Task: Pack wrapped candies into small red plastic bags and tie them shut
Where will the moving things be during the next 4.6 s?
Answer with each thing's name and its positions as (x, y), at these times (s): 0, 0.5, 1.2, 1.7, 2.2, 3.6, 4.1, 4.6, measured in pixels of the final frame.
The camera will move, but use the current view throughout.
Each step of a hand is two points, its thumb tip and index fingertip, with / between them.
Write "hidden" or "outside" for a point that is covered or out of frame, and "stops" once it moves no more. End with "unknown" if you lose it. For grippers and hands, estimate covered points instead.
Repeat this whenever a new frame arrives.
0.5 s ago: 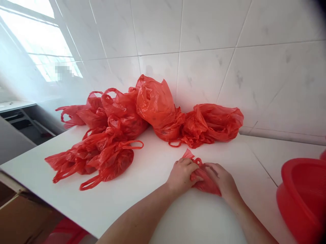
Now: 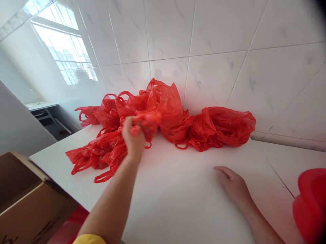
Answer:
small filled red plastic bag: (144, 124) (129, 129) (115, 134) stops
small red plastic bag: hidden hidden hidden hidden (211, 129) (205, 148) (240, 141) (223, 155)
crumpled bunch of empty red bags: (205, 131) (205, 131) (205, 131) (210, 131) (196, 127) (168, 132) (210, 117) (201, 117)
right hand: (220, 172)/(216, 171) (220, 172)/(214, 171) (223, 169)/(217, 168) (224, 168)/(218, 167) (222, 166)/(218, 168) (255, 161)/(245, 168) (247, 169)/(250, 168) (235, 173)/(238, 174)

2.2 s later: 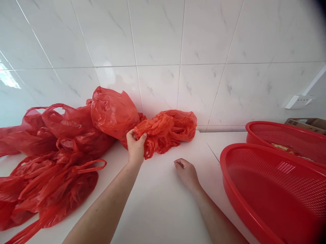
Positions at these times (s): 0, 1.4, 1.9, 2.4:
small red plastic bag: (160, 132) (158, 152) (181, 138) (176, 153)
crumpled bunch of empty red bags: (148, 134) (119, 145) (151, 123) (153, 122)
left hand: (145, 134)/(138, 130) (114, 136)/(112, 138) (149, 118)/(147, 119) (162, 122)/(162, 124)
right hand: (176, 163)/(174, 166) (196, 151)/(192, 159) (193, 159)/(195, 158) (185, 166)/(187, 166)

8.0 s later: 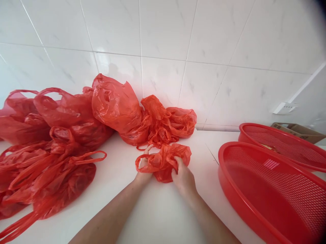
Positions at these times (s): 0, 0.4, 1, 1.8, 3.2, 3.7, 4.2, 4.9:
small red plastic bag: (166, 161) (173, 155) (170, 156) (173, 166) (182, 170) (175, 172) (170, 181) (171, 188)
left hand: (160, 158)/(155, 148) (149, 152)/(144, 141) (145, 147)/(146, 147) (151, 148)/(152, 149) (159, 159)/(165, 146) (169, 170)/(173, 171) (167, 192)/(170, 182) (165, 165)/(168, 163)
right hand: (174, 170)/(173, 156) (192, 160)/(192, 158) (198, 157)/(196, 156) (198, 172)/(193, 163) (182, 161)/(184, 163) (176, 175)/(170, 176) (184, 159)/(182, 164) (182, 162)/(177, 164)

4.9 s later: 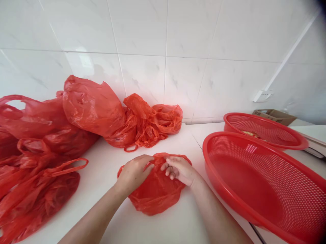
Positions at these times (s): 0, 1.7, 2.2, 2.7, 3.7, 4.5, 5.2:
small red plastic bag: (157, 186) (151, 170) (151, 170) (152, 171) (159, 174) stops
red plastic colander basket: (262, 181) hidden (224, 131) (230, 128) stops
red plastic colander basket: (264, 131) (264, 131) (264, 131) (258, 143) (244, 172) stops
small red wrapped candy: hidden hidden hidden hidden hidden (156, 179) (159, 171)
left hand: (149, 164)/(154, 162) (127, 157)/(128, 158) (127, 157)/(128, 159) (128, 159)/(129, 161) (130, 161)/(129, 156) (131, 160)/(130, 156) (127, 157)/(128, 155)

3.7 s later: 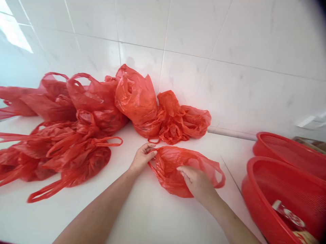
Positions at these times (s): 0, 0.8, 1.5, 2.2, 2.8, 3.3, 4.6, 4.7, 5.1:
small red plastic bag: (181, 171) (181, 175) (179, 173) (180, 173) (179, 172) (180, 172) (174, 169) (174, 169) (171, 169)
small red wrapped candy: hidden (176, 176) (179, 169) (178, 166) (177, 167) hidden (172, 170) stops
left hand: (156, 151)/(154, 147) (157, 151)/(155, 147) (154, 147)/(153, 146) (158, 150)/(155, 143) (156, 149)/(154, 143) (176, 175)/(184, 170) unknown
right hand: (186, 176)/(177, 174) (177, 177)/(174, 174) (180, 168)/(175, 168) (179, 166)/(176, 161) (181, 164)/(183, 154) (180, 165)/(180, 156) (208, 152)/(200, 151) (206, 154)/(199, 155) (208, 153)/(201, 151)

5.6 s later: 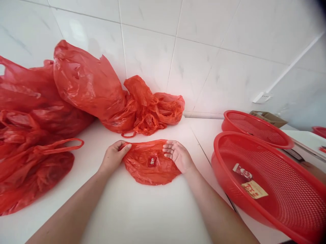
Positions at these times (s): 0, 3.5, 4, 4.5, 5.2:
handful of wrapped candies: (249, 182) hidden hidden hidden (157, 159)

